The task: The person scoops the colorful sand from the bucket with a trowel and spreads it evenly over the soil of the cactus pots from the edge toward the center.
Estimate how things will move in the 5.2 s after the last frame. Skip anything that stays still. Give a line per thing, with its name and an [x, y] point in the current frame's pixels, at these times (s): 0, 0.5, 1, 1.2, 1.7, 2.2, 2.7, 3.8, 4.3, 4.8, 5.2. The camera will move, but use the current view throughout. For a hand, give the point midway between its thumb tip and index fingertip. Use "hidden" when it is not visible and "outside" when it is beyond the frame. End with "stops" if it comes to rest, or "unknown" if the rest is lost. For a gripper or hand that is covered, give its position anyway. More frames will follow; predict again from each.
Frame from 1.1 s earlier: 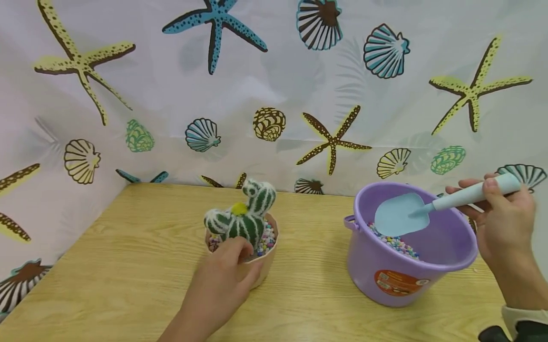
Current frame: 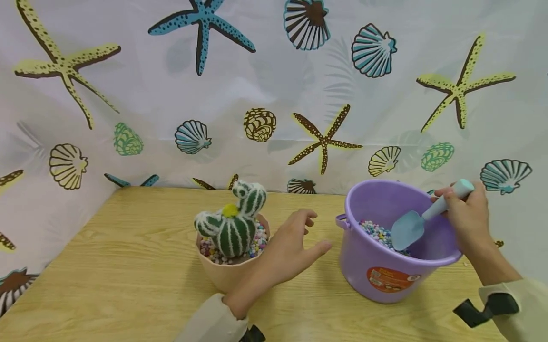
light blue trowel: [426, 217] [423, 217] [419, 216] [418, 215] [418, 217] [415, 214] [391, 207] [403, 209] [407, 207] [410, 204] [412, 201]
left hand: [305, 222] [321, 216] [330, 210] [336, 210] [342, 210] stops
right hand: [417, 187] [405, 185] [401, 188] [401, 189] [400, 191] [397, 187] [380, 180] [405, 181] [414, 180] [420, 181] [425, 182]

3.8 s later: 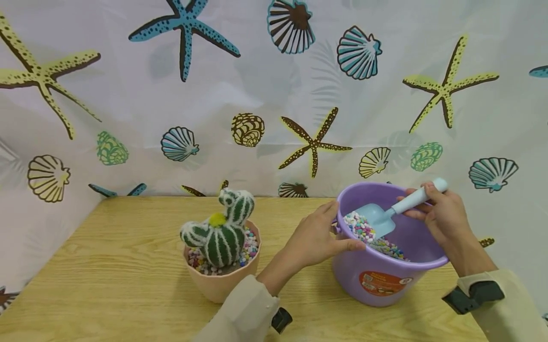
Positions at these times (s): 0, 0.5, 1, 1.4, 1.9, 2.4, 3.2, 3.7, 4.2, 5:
light blue trowel: [393, 211] [397, 208] [400, 205] [402, 202] [403, 202] [405, 202] [403, 204] [401, 204] [394, 206] [371, 209]
left hand: [332, 215] [333, 214] [332, 215] [332, 215] [331, 215] [327, 216] [305, 220] [291, 226] [272, 234] [243, 243]
right hand: [395, 182] [404, 182] [409, 182] [414, 182] [415, 183] [417, 184] [418, 187] [418, 188] [411, 190] [390, 190]

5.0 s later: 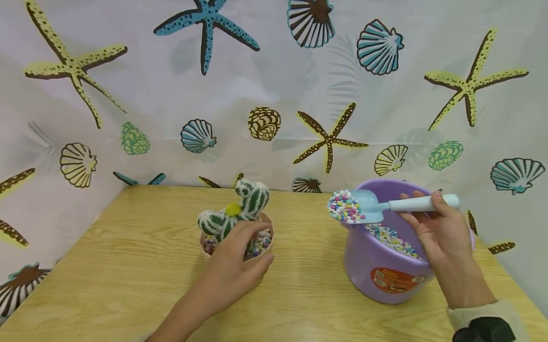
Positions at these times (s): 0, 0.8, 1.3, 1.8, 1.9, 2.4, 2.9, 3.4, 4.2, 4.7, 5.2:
light blue trowel: [386, 206] [355, 209] [343, 209] [328, 206] [325, 206] [320, 205] [310, 204] [303, 205] [291, 211] [289, 210] [285, 208]
cactus in a peach pot: [237, 240] [237, 240] [237, 240] [237, 240] [239, 241] [237, 239] [233, 237] [227, 236] [225, 237] stops
left hand: [259, 234] [226, 254] [203, 246] [203, 228] [208, 229] [214, 230] [205, 225] [203, 226] [200, 228] [198, 228] [194, 229]
right hand: [406, 188] [377, 188] [363, 188] [347, 185] [345, 185] [338, 183] [327, 182] [319, 183] [303, 188] [298, 185] [296, 181]

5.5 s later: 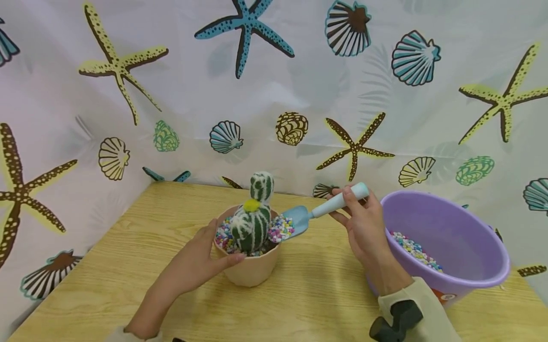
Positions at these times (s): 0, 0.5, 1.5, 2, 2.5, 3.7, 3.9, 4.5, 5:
light blue trowel: [312, 214] [316, 213] [309, 213] [309, 213] [306, 216] [325, 211] [339, 211] [387, 203] [419, 197]
left hand: [220, 227] [220, 226] [221, 227] [222, 230] [221, 229] [230, 229] [226, 233] [238, 246] [289, 255]
right hand: [323, 186] [326, 186] [316, 184] [313, 183] [311, 186] [336, 180] [353, 178] [398, 171] [434, 167]

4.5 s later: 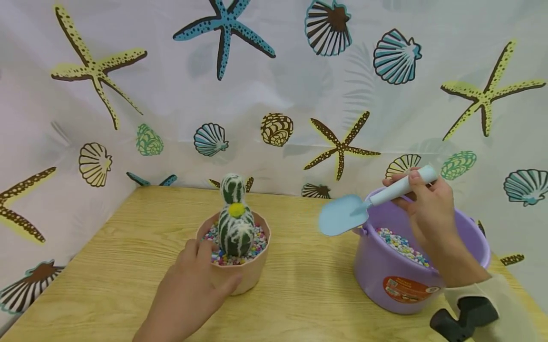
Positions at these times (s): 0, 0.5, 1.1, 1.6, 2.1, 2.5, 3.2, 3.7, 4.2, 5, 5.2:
light blue trowel: [369, 203] [401, 197] [436, 209] [429, 223] [427, 225] [416, 221] [413, 225] [421, 219] [429, 217] [422, 207] [416, 207]
left hand: [220, 251] [271, 259] [307, 239] [330, 221] [345, 219] [355, 221] [356, 220] [352, 224] [344, 228] [319, 235] [311, 238]
right hand: [380, 171] [416, 166] [450, 179] [425, 187] [417, 186] [407, 187] [412, 187] [422, 189] [433, 188] [429, 181] [425, 181]

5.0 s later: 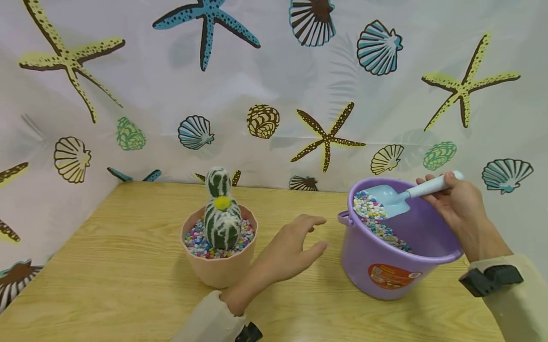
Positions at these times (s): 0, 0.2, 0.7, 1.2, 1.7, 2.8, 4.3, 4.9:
light blue trowel: [405, 195] [399, 195] [369, 200] [348, 203] [329, 205] [296, 208] [289, 203] [279, 206]
left hand: [307, 225] [299, 228] [281, 244] [248, 259] [215, 253] [198, 225] [203, 228] [204, 228]
right hand: [411, 169] [408, 169] [383, 174] [362, 178] [345, 178] [313, 180] [297, 166] [282, 170]

